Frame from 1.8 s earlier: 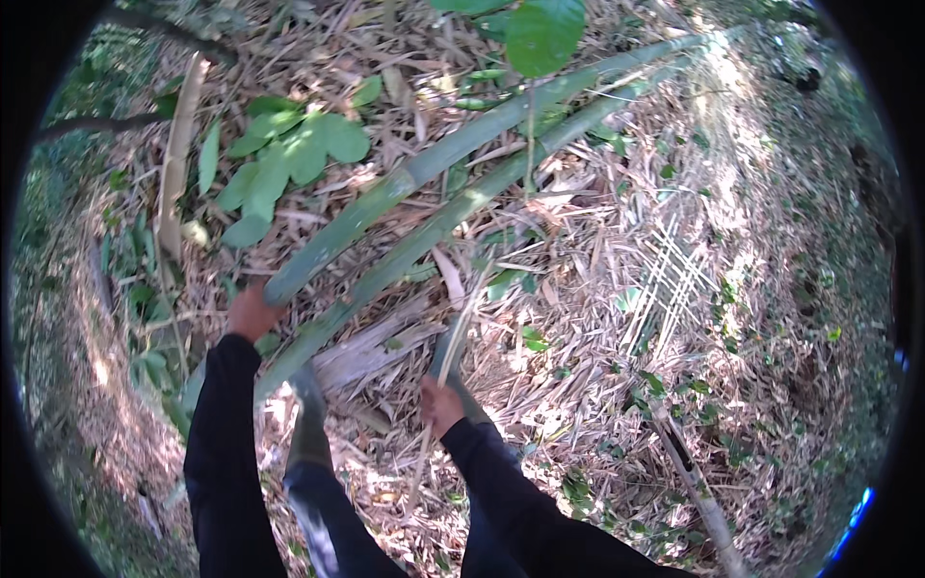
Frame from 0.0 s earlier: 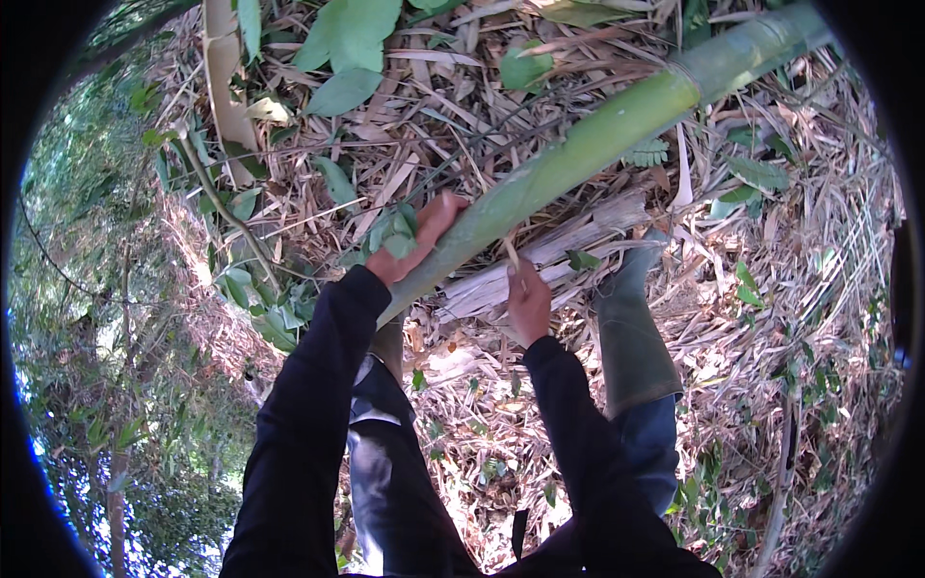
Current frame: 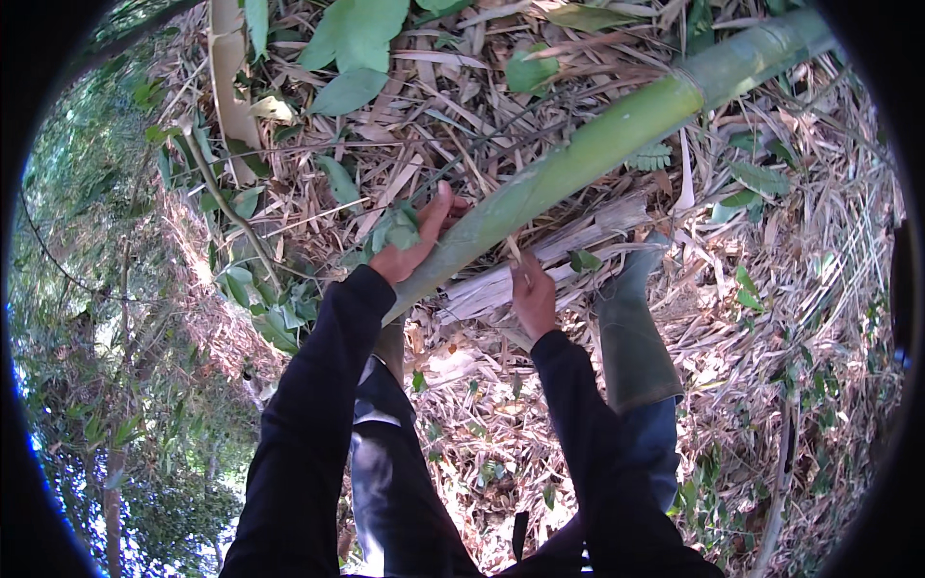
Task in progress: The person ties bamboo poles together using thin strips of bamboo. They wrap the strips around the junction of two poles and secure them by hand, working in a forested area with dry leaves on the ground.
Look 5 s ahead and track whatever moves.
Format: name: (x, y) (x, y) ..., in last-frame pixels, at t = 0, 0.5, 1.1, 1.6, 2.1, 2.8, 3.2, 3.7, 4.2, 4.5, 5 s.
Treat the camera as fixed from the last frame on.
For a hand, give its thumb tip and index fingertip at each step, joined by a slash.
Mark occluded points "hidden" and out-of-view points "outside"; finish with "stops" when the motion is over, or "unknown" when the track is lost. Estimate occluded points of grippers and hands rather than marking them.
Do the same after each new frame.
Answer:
thin pale bamboo strip: (510, 243) (470, 189) (487, 255) (425, 253) (466, 272) (450, 262) (438, 267) (446, 272) (457, 263) (465, 256) (472, 266)
left hand: (461, 207)/(471, 203) (455, 159)/(460, 170) (392, 217)/(422, 230) (418, 246)/(443, 243) (471, 259)/(458, 243) (458, 259)/(455, 245) (458, 267)/(465, 259) (445, 288)/(457, 273) (394, 195)/(422, 213) (413, 174)/(429, 192) (395, 212)/(410, 226)
right hand: (517, 268)/(517, 257) (505, 259)/(515, 234) (515, 322)/(517, 331) (472, 268)/(472, 258) (474, 274)/(492, 243) (505, 333)/(502, 311) (439, 265)/(439, 274) (451, 274)/(444, 271) (461, 289)/(462, 295) (467, 291)/(474, 297) (491, 280)/(507, 275)

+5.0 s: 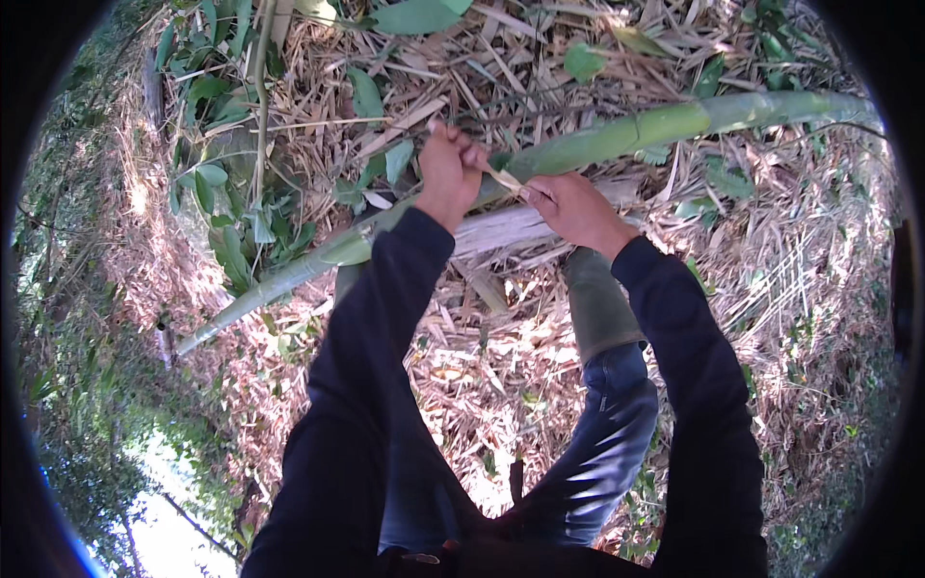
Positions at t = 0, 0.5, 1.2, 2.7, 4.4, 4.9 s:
thin pale bamboo strip: (504, 179) (492, 164) (497, 186) (547, 247) (547, 273) (543, 322)
left hand: (434, 118)/(451, 131) (521, 176)/(522, 186) (549, 272)/(550, 247) (515, 254)/(504, 239) (489, 370)/(490, 376) (414, 190)/(408, 185)
right hand: (525, 191)/(533, 194) (520, 160)/(535, 146) (497, 216)/(504, 206) (546, 315)/(541, 325) (599, 304)/(603, 289) (547, 313)/(536, 321)

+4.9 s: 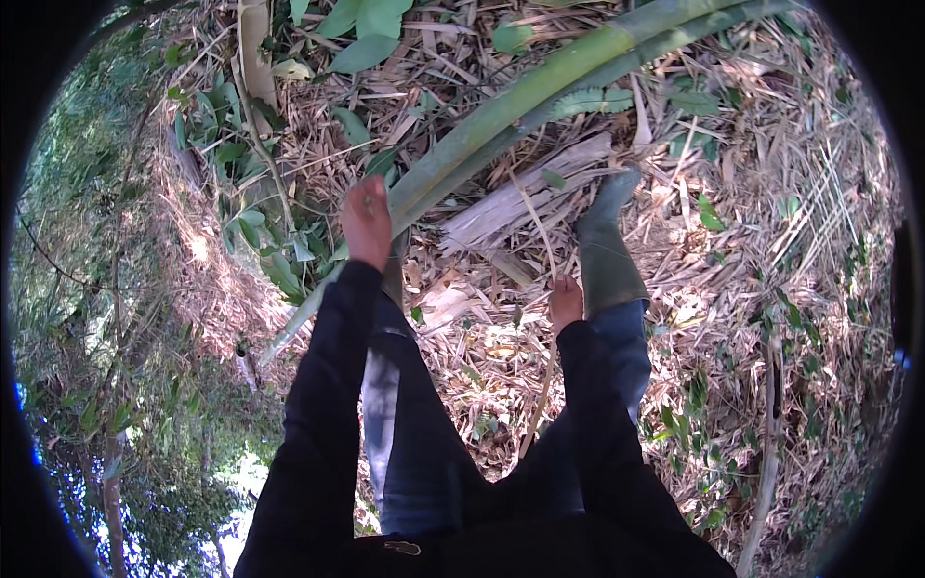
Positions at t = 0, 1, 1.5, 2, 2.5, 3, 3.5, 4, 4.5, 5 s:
thin pale bamboo strip: (555, 282) (473, 188) (464, 183) (451, 169) (441, 157) (448, 162) (452, 169) (475, 169) (498, 169) (490, 189)
left hand: (388, 191)/(387, 188) (441, 167)/(444, 151) (462, 192)/(459, 158) (453, 162)/(452, 159) (431, 140)/(442, 145) (402, 124)/(413, 134) (404, 191)/(424, 194) (511, 247)/(499, 216) (493, 182)/(464, 159) (487, 186)/(463, 158)
right hand: (557, 272)/(549, 282) (487, 221)/(489, 233) (452, 159)/(469, 165) (500, 159)/(494, 162) (460, 183)/(456, 182) (463, 183)/(467, 189) (473, 173)/(479, 180) (485, 180)/(485, 185) (507, 169)/(505, 158) (485, 179)/(487, 202)

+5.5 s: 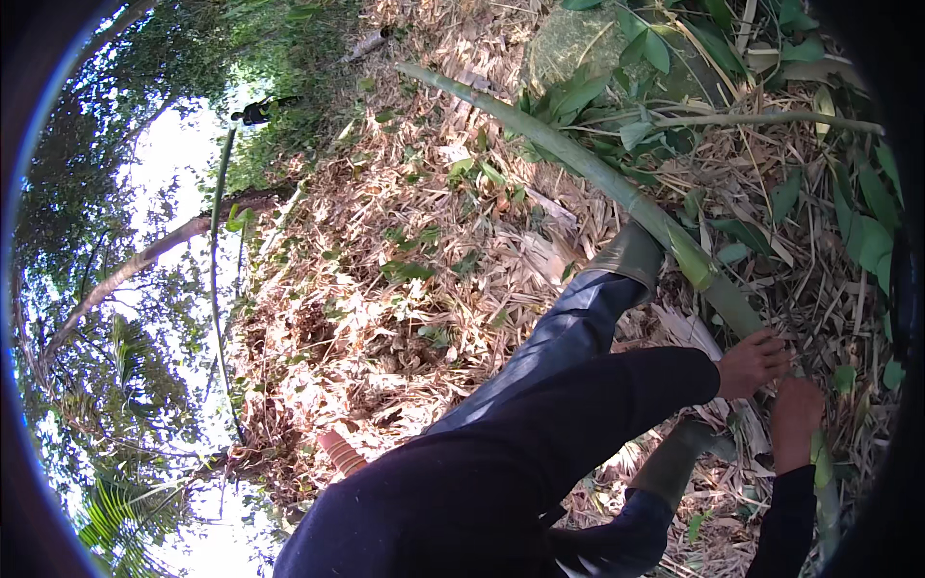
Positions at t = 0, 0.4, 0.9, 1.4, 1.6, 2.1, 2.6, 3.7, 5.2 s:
thin pale bamboo strip: (788, 373) (768, 375) (775, 372) (786, 353) (773, 377) (779, 374) hidden (778, 359) (756, 360)
left hand: (764, 381)/(785, 362) (761, 364)/(783, 346) (758, 364)/(782, 347) (759, 363)/(784, 343) (755, 363)/(784, 342) (764, 364)/(787, 343) (763, 366)/(786, 348) (756, 356)/(782, 347) (756, 342)/(780, 337)
right hand: (784, 392)/(785, 394) (772, 385)/(761, 383) (780, 395)/(781, 388) (799, 377)/(797, 383) (783, 393)/(779, 399) (783, 398)/(775, 405) (789, 352)/(794, 342) (787, 373)/(788, 375) (744, 402)/(749, 394)

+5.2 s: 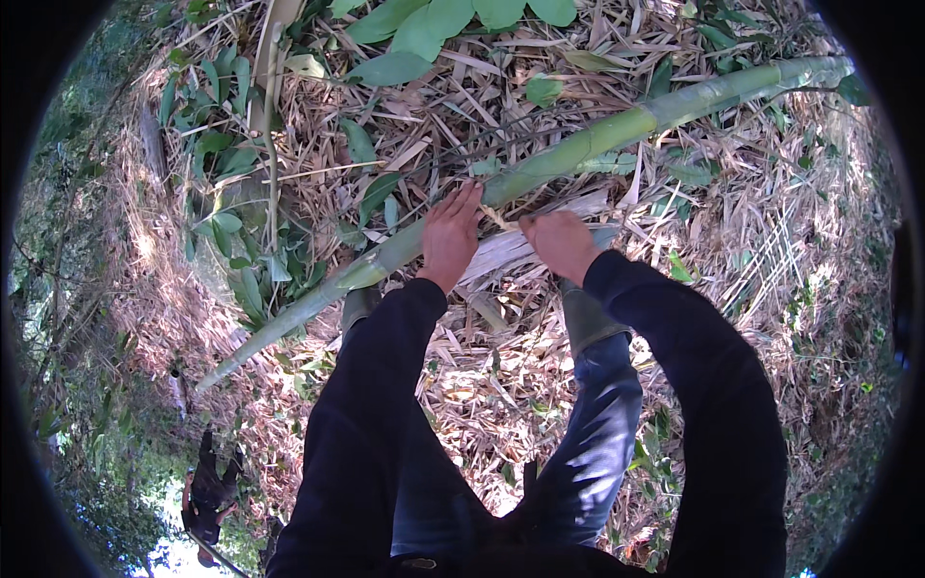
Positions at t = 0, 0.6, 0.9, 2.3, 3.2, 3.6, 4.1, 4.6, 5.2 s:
thin pale bamboo strip: (496, 217) (461, 205) (520, 210) (495, 198) (478, 206) (472, 204) (463, 202) stops
left hand: (476, 215)/(478, 186) (474, 218)/(475, 207) (512, 214)/(505, 195) (471, 214)/(469, 219) (480, 217)/(479, 224) (463, 208)/(467, 211) (466, 211)/(460, 224) (464, 216)/(460, 232) (465, 213)/(459, 234)
right hand: (539, 236)/(536, 227) (503, 217)/(498, 214) (553, 243)/(550, 239) (523, 198)/(524, 195) (493, 224)/(497, 214) (484, 216)/(478, 216) (468, 211)/(463, 214) (484, 220)/(476, 214) (469, 216)/(459, 211)

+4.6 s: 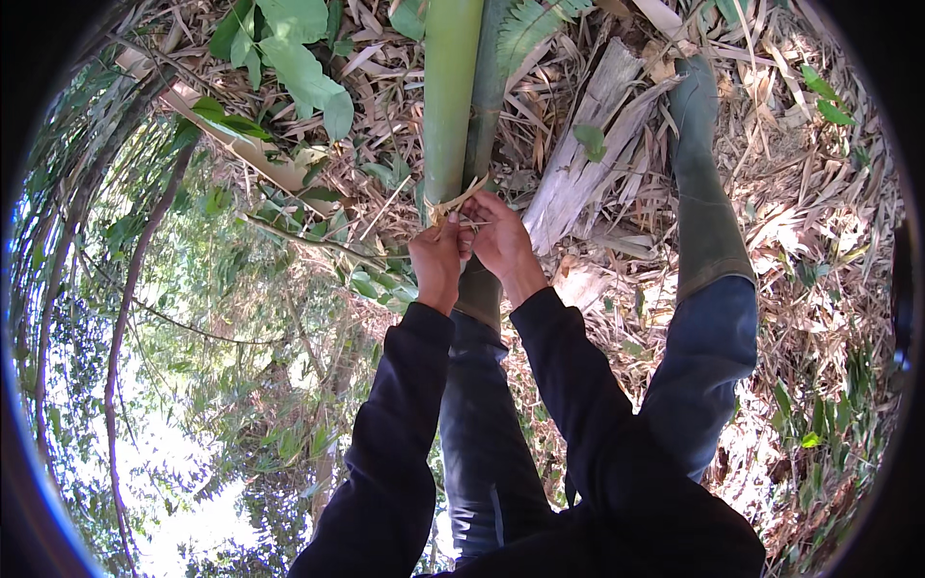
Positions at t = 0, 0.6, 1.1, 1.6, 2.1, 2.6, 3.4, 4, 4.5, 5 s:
thin pale bamboo strip: (746, 32) (746, 32) (746, 32) (746, 32) (746, 32) (746, 32) (746, 32) (888, 280) hidden hidden
left hand: (455, 214)/(466, 228) (454, 211)/(467, 230) (456, 211)/(467, 231) (441, 209)/(465, 230) (443, 207)/(465, 216) (444, 214)/(470, 208) (442, 238)/(465, 236) (882, 290)/(852, 237) unknown
right hand: (483, 198)/(474, 196) (470, 202)/(462, 202) (471, 189)/(463, 199) (474, 176)/(466, 193) (482, 180)/(492, 198) (466, 195)/(480, 209) (661, 90)/(662, 83) (888, 332)/(883, 298) unknown

